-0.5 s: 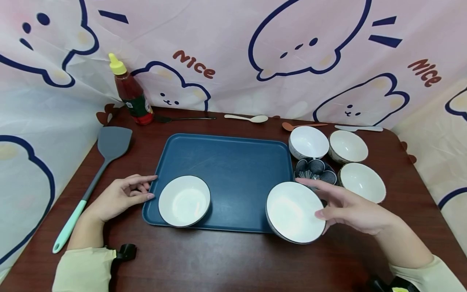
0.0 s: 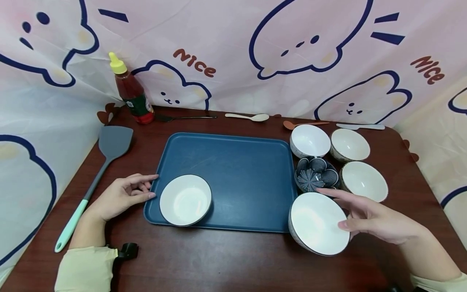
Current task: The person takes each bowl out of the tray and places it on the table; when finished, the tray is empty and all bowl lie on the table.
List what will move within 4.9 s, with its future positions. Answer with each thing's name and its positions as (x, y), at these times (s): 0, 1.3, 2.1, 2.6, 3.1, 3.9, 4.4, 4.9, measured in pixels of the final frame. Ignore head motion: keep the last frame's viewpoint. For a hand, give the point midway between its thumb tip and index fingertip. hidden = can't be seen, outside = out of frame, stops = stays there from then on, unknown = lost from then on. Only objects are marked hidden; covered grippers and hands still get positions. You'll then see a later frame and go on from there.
white bowl with dark rim: (318, 224) (330, 223) (330, 226) stops
right hand: (326, 206) (335, 210) (340, 210) (353, 205) (330, 193) (271, 178) (239, 175) (211, 176)

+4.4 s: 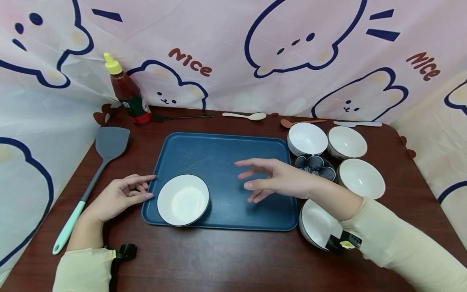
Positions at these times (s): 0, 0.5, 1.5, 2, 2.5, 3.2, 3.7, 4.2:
white bowl with dark rim: (183, 200) (183, 200) (184, 200) (200, 193) (240, 196) (300, 206) (345, 211) (384, 220)
right hand: (236, 174) (208, 175) (189, 186) (208, 177) (248, 181) (312, 190) (357, 197) (394, 205)

